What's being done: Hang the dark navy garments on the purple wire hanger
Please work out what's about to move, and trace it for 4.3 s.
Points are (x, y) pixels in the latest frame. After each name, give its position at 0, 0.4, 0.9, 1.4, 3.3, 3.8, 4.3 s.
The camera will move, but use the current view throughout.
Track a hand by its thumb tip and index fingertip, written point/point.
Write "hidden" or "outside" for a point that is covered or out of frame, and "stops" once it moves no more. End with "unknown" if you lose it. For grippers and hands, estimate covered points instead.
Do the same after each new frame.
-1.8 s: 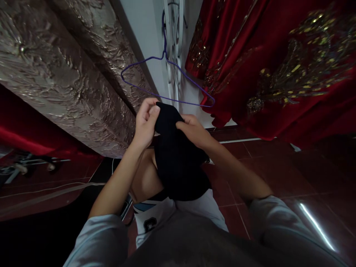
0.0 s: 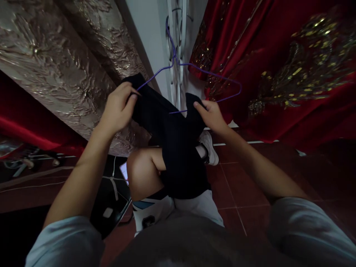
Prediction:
dark navy garment: (177, 139) (186, 129) (191, 127) (193, 112) (191, 112) (163, 153) (170, 135)
purple wire hanger: (178, 83) (180, 79) (179, 75) (180, 68) (164, 57) (145, 115) (187, 88)
left hand: (139, 96)/(141, 99) (152, 84)/(152, 83) (152, 83)/(154, 68) (148, 87)/(149, 90) (141, 88)/(145, 80) (159, 109)/(156, 116) (147, 108)/(157, 112)
right hand: (192, 102)/(200, 114) (239, 95)/(244, 80) unknown

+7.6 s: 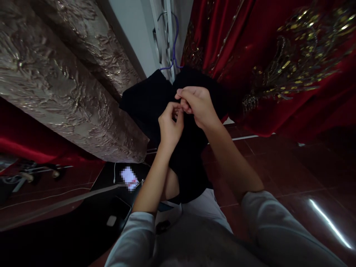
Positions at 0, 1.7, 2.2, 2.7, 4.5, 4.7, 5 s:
dark navy garment: (181, 130) (186, 135) (189, 153) (191, 140) (190, 125) (190, 122) (192, 116)
purple wire hanger: (174, 73) (174, 73) (174, 73) (174, 73) (173, 74) (172, 76) (176, 63)
right hand: (173, 85)/(179, 98) (172, 122)/(178, 128) (176, 130)/(178, 123) (189, 92)/(185, 92) unknown

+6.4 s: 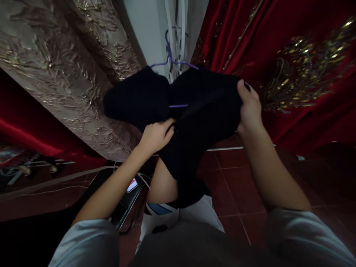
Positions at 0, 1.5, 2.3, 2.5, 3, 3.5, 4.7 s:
dark navy garment: (186, 122) (178, 125) (179, 122) (182, 131) (179, 127) (190, 137) (179, 150)
left hand: (171, 128)/(173, 124) (178, 159)/(169, 153) (190, 150)/(192, 149) (182, 108)/(178, 103) (147, 85)/(145, 84) (160, 121)/(157, 128) (176, 141)/(177, 145)
right hand: (240, 78)/(234, 83) (182, 157)/(182, 163) (202, 78)/(197, 97) (187, 92)/(187, 107) (180, 121)/(184, 130) (182, 147)/(184, 152) (183, 103)/(178, 115)

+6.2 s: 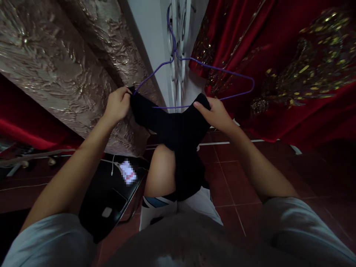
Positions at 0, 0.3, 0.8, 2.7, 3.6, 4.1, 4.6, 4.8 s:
dark navy garment: (181, 137) (180, 139) (174, 135) hidden (178, 123) (179, 119) (173, 121) (174, 121)
purple wire hanger: (181, 80) (181, 80) (182, 82) hidden (203, 76) (189, 69) (188, 75) (188, 75)
left hand: (132, 94)/(133, 100) (134, 89)/(135, 89) (140, 88)/(154, 80) unknown
right hand: (193, 103)/(202, 111) (190, 108)/(197, 114) (188, 125)/(190, 111) (207, 135)/(193, 121) (212, 108)/(232, 80) (212, 106)/(222, 69) (181, 148)/(181, 147) (179, 150)/(180, 152)

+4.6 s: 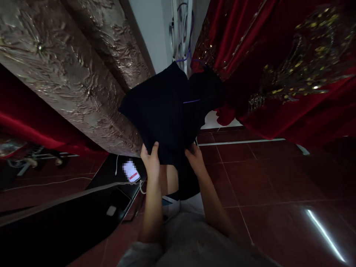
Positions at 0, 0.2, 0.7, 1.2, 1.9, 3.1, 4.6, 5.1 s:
dark navy garment: (175, 120) (176, 120) (177, 116) (175, 114) (181, 115) (198, 125) (183, 132) (192, 119)
purple wire hanger: (188, 73) (188, 73) (188, 73) (188, 73) (188, 73) (188, 73) (195, 77) (188, 71)
left hand: (158, 143)/(151, 137) (157, 149)/(147, 142) (184, 152)/(183, 145) (183, 153)/(184, 155) (182, 145)/(182, 148) unknown
right hand: (182, 146)/(183, 146) (181, 149)/(182, 150) (186, 148)/(188, 156) (183, 147)/(185, 151) (206, 67)/(199, 86) (181, 123)/(185, 128) (200, 101)/(203, 108) (254, 83)/(252, 85)

